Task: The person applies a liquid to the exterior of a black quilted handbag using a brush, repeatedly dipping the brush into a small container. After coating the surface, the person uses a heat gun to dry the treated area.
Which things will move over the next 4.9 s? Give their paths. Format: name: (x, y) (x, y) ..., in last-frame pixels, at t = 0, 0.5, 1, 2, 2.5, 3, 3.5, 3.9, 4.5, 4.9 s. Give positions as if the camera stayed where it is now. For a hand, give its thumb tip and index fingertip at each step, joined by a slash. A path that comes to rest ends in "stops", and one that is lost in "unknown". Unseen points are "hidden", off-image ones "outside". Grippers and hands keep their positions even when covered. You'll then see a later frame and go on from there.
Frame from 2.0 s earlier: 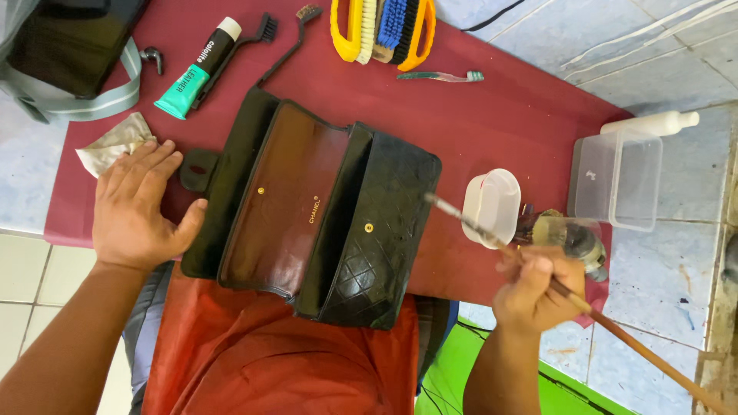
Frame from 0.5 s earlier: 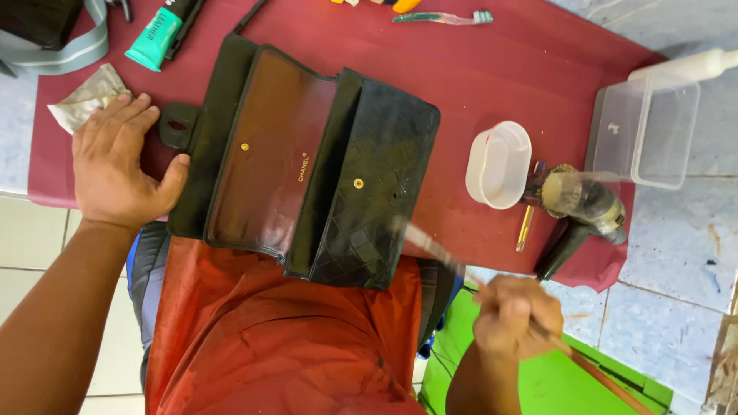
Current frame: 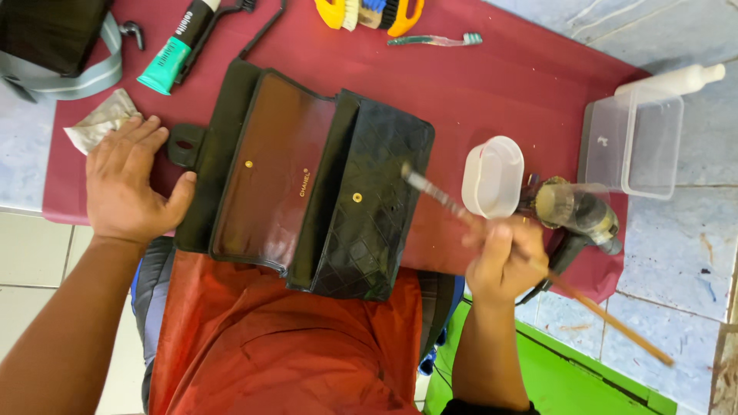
long wooden-handled paintbrush: (533, 263) (556, 284) (560, 191) (565, 98) (594, 162) (555, 242) (541, 253) (536, 253) (538, 275) (529, 273)
left hand: (188, 171)/(163, 133) (189, 171)/(165, 134) (188, 172)/(166, 134) (192, 171)/(172, 135) (190, 172)/(171, 133) (187, 170)/(171, 131) (180, 164)/(162, 130) (179, 162)/(161, 130) (177, 164)/(161, 132) (174, 166)/(159, 133)
right hand: (504, 227)/(493, 231) (507, 244)/(497, 252) (525, 158)/(513, 169) (504, 84)/(502, 106) (541, 133)/(534, 154) (526, 200)/(506, 217) (528, 209)/(507, 229) (523, 211)/(499, 225) (521, 230)/(502, 246) (514, 227)/(495, 241)

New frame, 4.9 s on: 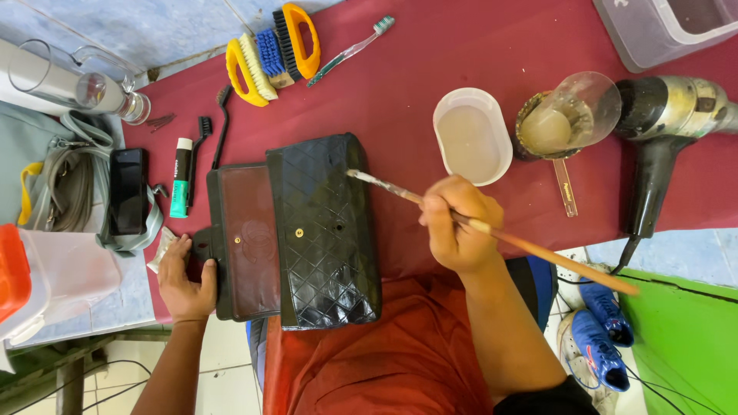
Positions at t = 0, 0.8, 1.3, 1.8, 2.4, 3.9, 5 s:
long wooden-handled paintbrush: (487, 229) (485, 267) (524, 272) (502, 286) (517, 313) (671, 207) (523, 305)
right hand: (433, 188)/(427, 212) (424, 226)/(429, 249) (457, 234)/(458, 263) (439, 244)/(441, 268) (451, 270)/(451, 284) (648, 158)/(632, 166) (484, 273)/(473, 272)

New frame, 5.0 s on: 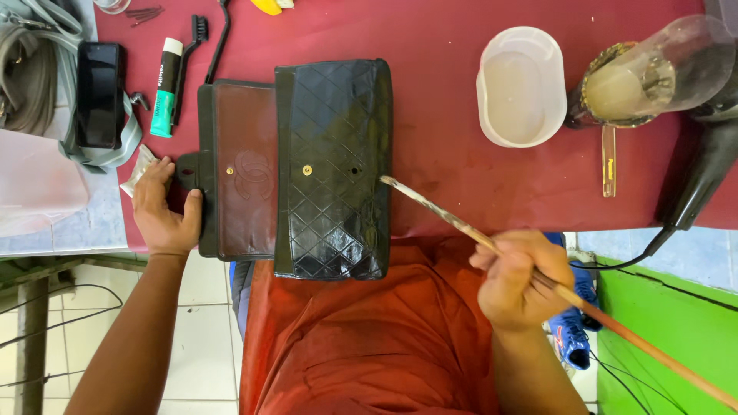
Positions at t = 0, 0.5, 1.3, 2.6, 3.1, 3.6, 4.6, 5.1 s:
long wooden-handled paintbrush: (556, 287) (569, 332) (522, 369) outside (436, 414) (533, 396) (500, 338) (463, 370)
right hand: (518, 247)/(501, 245) (506, 291)/(505, 303) (507, 346)/(494, 342) (422, 408)/(428, 389) (408, 399)/(406, 368) (493, 348)/(483, 346) (442, 276)/(433, 287) (412, 305)/(411, 315)

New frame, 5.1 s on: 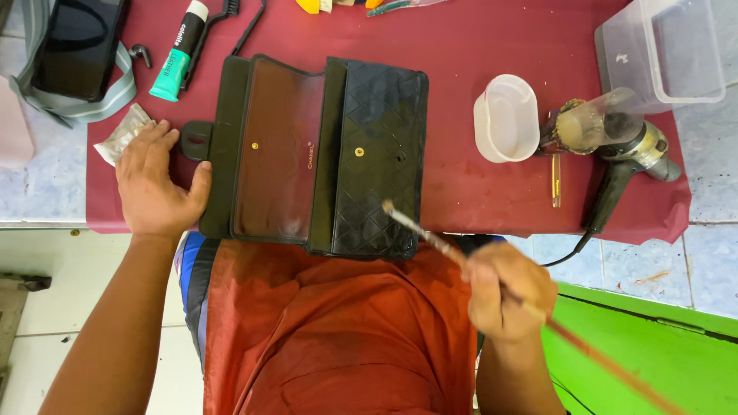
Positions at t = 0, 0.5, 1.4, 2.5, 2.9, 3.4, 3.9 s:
long wooden-handled paintbrush: (530, 309) (528, 356) (553, 179) (561, 71) outside outside (603, 21)
right hand: (484, 260)/(470, 276) (502, 331)/(492, 331) (503, 143)/(491, 161) (496, 54)/(495, 84) outside/(484, 23) outside/(516, 1) (552, 25)/(538, 41)

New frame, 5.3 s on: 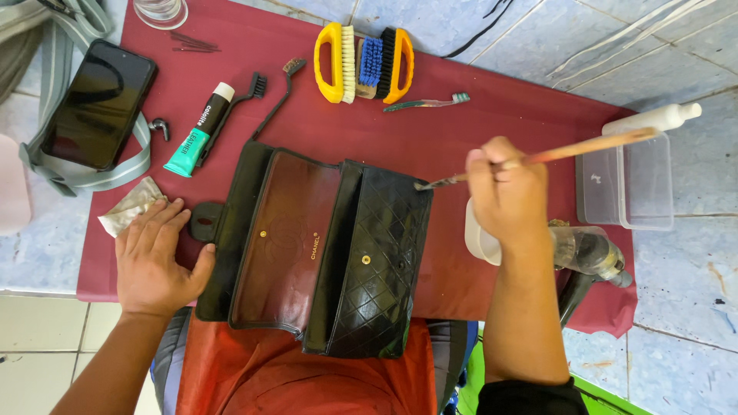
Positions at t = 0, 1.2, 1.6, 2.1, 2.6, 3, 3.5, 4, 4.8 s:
long wooden-handled paintbrush: (530, 159) (551, 330) (536, 351) (509, 320) (541, 376) (532, 295) (529, 304) (530, 329) (498, 360)
right hand: (478, 151)/(491, 181) (509, 282)/(492, 288) (491, 305)/(474, 324) (457, 270)/(447, 289) (485, 336)/(472, 351) (519, 268)/(504, 263) (520, 276)/(504, 273) (507, 296)/(493, 304) (487, 333)/(468, 337)

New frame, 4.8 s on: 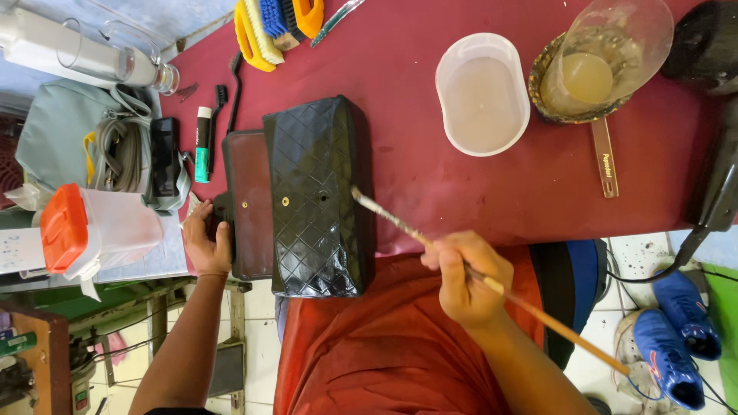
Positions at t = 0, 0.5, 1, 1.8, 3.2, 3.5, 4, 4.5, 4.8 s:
long wooden-handled paintbrush: (487, 280) (486, 290) (502, 325) (499, 394) outside outside outside outside outside
right hand: (451, 245)/(434, 255) (450, 255)/(435, 258) (452, 287)/(439, 293) (457, 366)/(444, 354) (334, 396)/(331, 380) outside/(348, 400) (358, 400)/(363, 379) (361, 394)/(373, 376) (366, 395)/(379, 382)

